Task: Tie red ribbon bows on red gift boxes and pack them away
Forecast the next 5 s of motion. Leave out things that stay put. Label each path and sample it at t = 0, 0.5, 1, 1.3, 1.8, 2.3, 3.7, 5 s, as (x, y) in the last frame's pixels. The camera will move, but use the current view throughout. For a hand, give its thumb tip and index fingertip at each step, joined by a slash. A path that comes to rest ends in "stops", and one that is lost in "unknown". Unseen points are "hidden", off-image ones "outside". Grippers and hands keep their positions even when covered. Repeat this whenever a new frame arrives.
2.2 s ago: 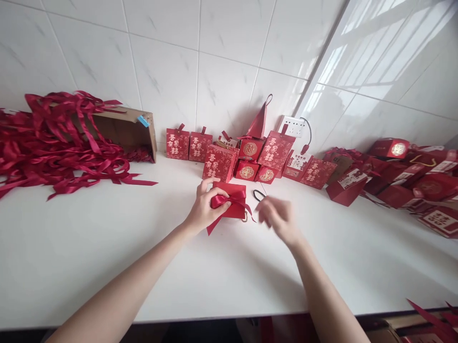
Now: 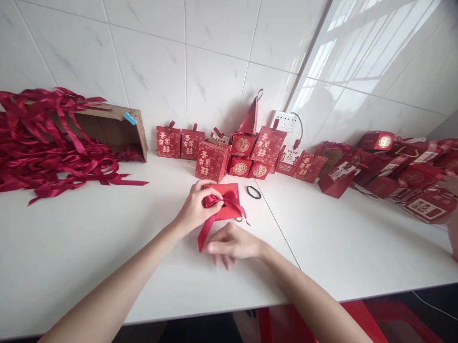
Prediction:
red gift box with ribbon bow: (223, 202) (225, 203) (224, 203) (226, 204) (227, 203) (229, 202) (227, 191) (144, 210)
left hand: (220, 201)/(221, 201) (220, 202)/(221, 202) (220, 202)/(221, 203) (223, 204)/(223, 204) (218, 199)/(210, 201) (213, 194)/(210, 202) (227, 240)/(222, 240) (239, 260)/(229, 263)
right hand: (213, 237)/(210, 256) (240, 208)/(242, 205) (249, 235)/(251, 244) (245, 194)/(251, 203) (238, 198)/(245, 207) (240, 197)/(246, 206) (233, 192)/(239, 179) (163, 226)/(158, 175)

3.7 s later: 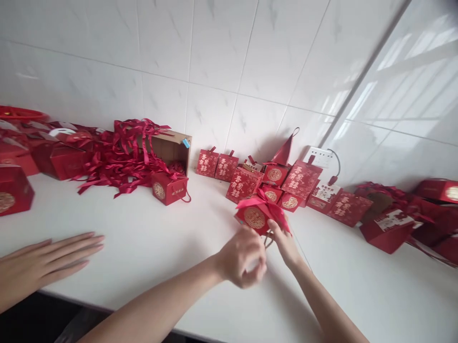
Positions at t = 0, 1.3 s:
red gift box with ribbon bow: (259, 215) (189, 218)
left hand: (260, 264)/(255, 263) (267, 292)/(256, 292)
right hand: (267, 217)/(271, 205) (202, 236)/(202, 190)

